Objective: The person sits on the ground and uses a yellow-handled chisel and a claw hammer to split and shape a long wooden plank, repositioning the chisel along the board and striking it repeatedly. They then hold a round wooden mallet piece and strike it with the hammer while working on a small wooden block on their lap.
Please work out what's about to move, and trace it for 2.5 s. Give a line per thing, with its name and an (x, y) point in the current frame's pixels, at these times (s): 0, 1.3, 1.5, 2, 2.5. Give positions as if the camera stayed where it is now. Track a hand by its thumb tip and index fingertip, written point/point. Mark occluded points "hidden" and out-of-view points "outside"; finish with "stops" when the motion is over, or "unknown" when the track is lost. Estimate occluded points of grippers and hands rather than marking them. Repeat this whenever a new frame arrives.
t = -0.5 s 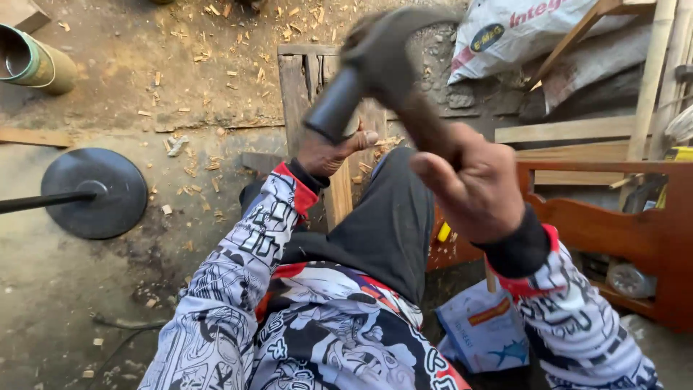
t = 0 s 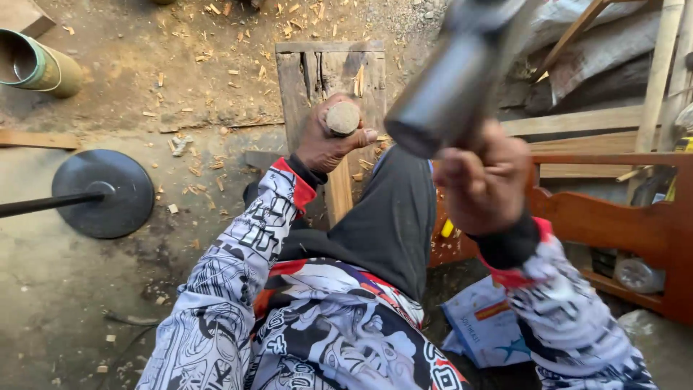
claw hammer with wooden handle: (460, 78) (378, 122) (353, 130) (361, 129) (365, 137)
chisel with round wooden handle end: (342, 119) (315, 120) hidden hidden hidden
left hand: (374, 138)/(359, 121) (359, 139)/(344, 109) (359, 140)/(345, 103) (365, 145)/(349, 107) (369, 154)/(361, 127)
right hand: (417, 155)/(422, 150) (394, 181)/(415, 190) (381, 179)/(412, 182) (388, 172)/(414, 174) (386, 180)/(414, 187)

